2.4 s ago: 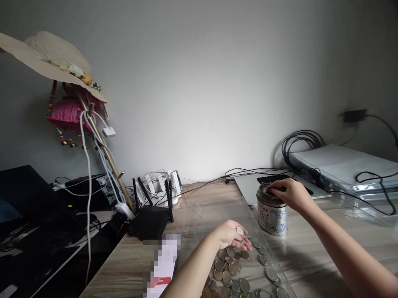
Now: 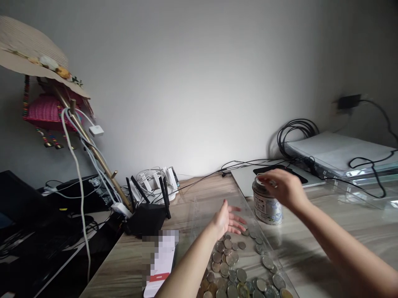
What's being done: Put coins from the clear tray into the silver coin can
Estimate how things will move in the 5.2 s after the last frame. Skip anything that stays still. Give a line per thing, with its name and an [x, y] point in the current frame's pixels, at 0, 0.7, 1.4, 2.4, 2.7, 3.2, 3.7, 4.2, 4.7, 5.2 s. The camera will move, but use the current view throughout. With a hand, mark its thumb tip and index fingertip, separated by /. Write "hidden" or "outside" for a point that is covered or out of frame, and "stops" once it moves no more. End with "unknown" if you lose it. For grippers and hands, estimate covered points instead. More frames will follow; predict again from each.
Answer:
handful of coins: hidden hidden [231, 262] [229, 246] [233, 246] [232, 246] [235, 246] [235, 249] [237, 253] [236, 242]
left hand: [225, 198]/[242, 211] [234, 217]/[234, 219] [241, 288]/[232, 260] [229, 244]/[229, 235] [229, 239]/[231, 234] [228, 239]/[233, 237] [231, 240]/[233, 234] [230, 236]/[240, 236] [229, 236]/[237, 236] [238, 244]/[233, 230]
right hand: [261, 181]/[256, 180] [243, 212]/[235, 211] outside/[241, 278] [269, 285]/[262, 278] [235, 243]/[232, 243] [239, 250]/[235, 246] [242, 213]/[236, 212] [267, 179]/[264, 178] [237, 248]/[232, 249] [267, 178]/[265, 178]

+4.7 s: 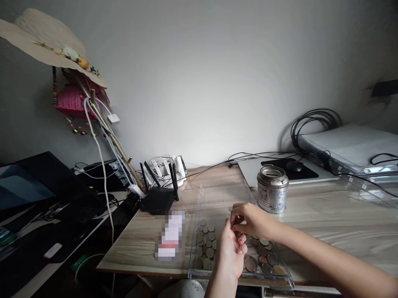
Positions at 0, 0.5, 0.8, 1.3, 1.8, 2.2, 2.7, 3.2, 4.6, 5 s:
handful of coins: [237, 232] [237, 223] [237, 220] [239, 222] [240, 222] [241, 222] [240, 220] hidden hidden hidden
left hand: [231, 217]/[239, 219] [238, 225]/[235, 213] [239, 221]/[237, 218] [235, 218]/[238, 218] [241, 220]/[240, 224] [242, 221]/[241, 224] [241, 223]/[243, 222] [246, 226]/[249, 226] [248, 275]/[252, 263] [245, 274]/[248, 266]
right hand: [237, 228]/[233, 228] [273, 169]/[272, 169] [270, 170]/[266, 164] [239, 218]/[239, 220] [270, 168]/[271, 170] [271, 170]/[270, 169] [241, 221]/[235, 221] [277, 168]/[274, 166] [248, 236]/[246, 238] [277, 276]/[266, 270]

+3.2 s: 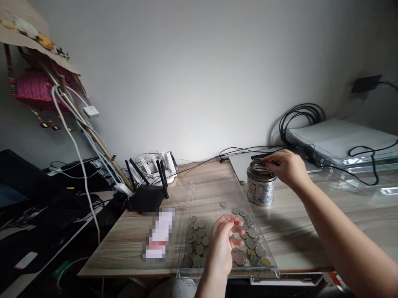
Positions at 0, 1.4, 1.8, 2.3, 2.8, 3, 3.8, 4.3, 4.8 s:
handful of coins: hidden hidden [231, 250] [219, 224] [231, 224] [233, 225] [229, 221] [231, 218] [231, 217]
left hand: [234, 221]/[238, 220] [236, 269]/[240, 256] [233, 268]/[237, 260] [219, 219]/[222, 213] [228, 217]/[231, 213] [229, 218]/[233, 215] [232, 215]/[233, 219] [233, 217]/[235, 218] [235, 218]/[235, 219]
right hand: [266, 161]/[263, 160] [237, 231]/[235, 232] [264, 268]/[253, 263] [267, 266]/[262, 263] [230, 220]/[229, 220] [230, 216]/[230, 221] [234, 200]/[230, 198] [262, 164]/[259, 163] [235, 208]/[231, 206]

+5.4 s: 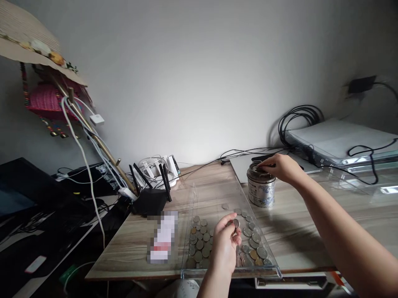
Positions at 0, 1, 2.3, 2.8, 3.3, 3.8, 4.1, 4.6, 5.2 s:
left hand: [236, 224]/[235, 214] [229, 215]/[234, 217] [237, 228]/[235, 214] [235, 217]/[236, 219] [235, 225]/[237, 215] [240, 222]/[237, 217] [235, 217]/[234, 221] [235, 228]/[233, 214] [234, 218]/[230, 211]
right hand: [263, 167]/[260, 167] [264, 165]/[263, 165] [260, 163]/[259, 162] [247, 178]/[242, 176] [243, 183]/[240, 183] [260, 164]/[256, 162] [236, 215]/[232, 213] [262, 164]/[259, 162] [234, 222]/[230, 220]

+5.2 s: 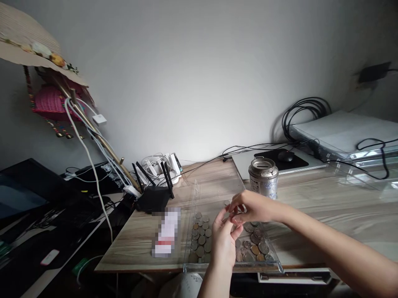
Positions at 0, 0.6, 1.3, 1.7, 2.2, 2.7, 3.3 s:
gold coin: hidden hidden hidden hidden [233, 225] [233, 225] [230, 207]
left hand: [234, 214]/[230, 207] [236, 222]/[236, 210] [233, 212]/[232, 207] [237, 221]/[232, 208] [227, 213]/[232, 208] [226, 213]/[233, 207] [218, 211]/[226, 204]
right hand: [235, 218]/[230, 217] [259, 162]/[259, 163] [231, 217]/[225, 215] [263, 160]/[260, 158] [264, 163]/[261, 162] [263, 159]/[259, 158] [234, 207]/[233, 207]

